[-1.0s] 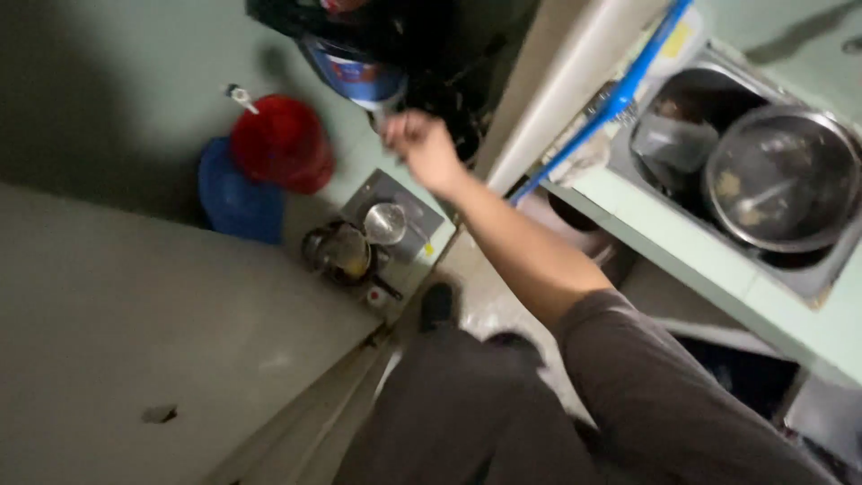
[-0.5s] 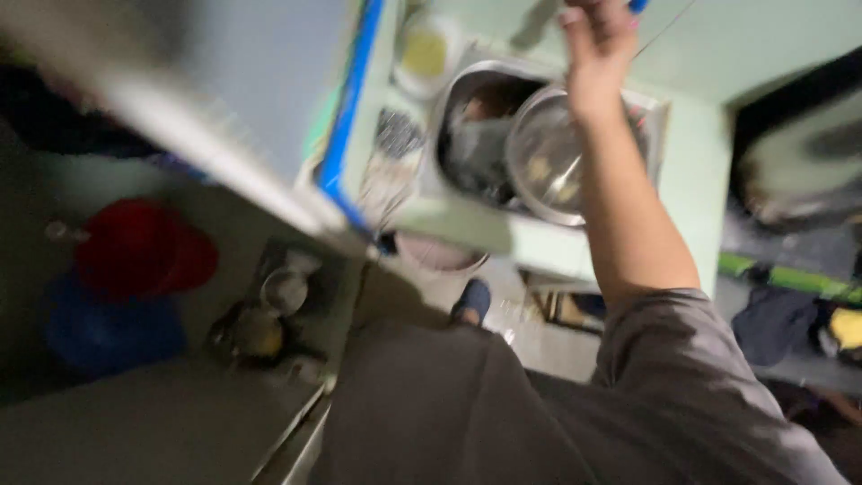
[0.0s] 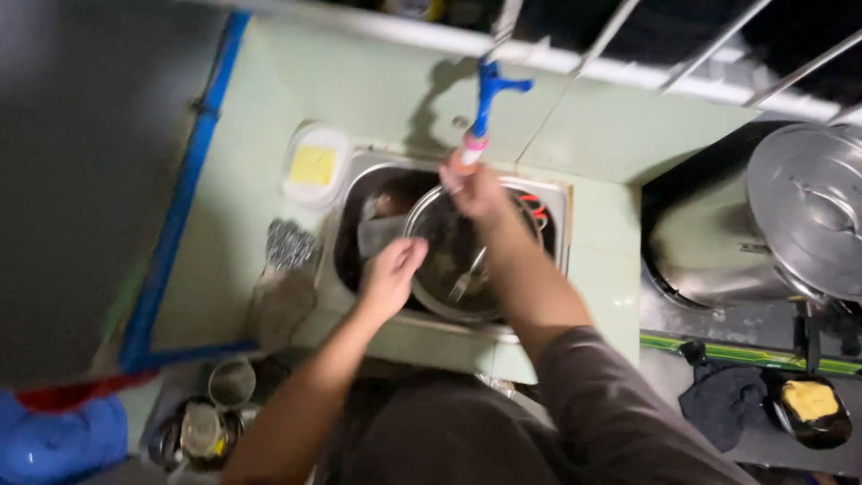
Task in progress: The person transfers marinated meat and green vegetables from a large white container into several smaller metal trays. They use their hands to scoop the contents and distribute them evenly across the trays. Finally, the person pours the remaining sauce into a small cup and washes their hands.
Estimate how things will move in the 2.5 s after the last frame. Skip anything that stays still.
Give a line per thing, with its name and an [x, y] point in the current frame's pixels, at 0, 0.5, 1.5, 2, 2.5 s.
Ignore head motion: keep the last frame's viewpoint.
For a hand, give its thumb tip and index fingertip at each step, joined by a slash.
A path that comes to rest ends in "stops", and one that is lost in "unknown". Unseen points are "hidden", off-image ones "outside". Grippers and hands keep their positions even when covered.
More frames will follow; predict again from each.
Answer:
blue plastic faucet handle: [506, 85] [506, 85] [524, 81] hidden hidden
left hand: [422, 247]/[419, 242] [455, 200]/[449, 178] [416, 164]/[419, 164] [399, 219]/[428, 207] outside
right hand: [456, 164]/[457, 161] [424, 165]/[413, 154] [471, 81]/[506, 48] [456, 357]/[467, 348] outside

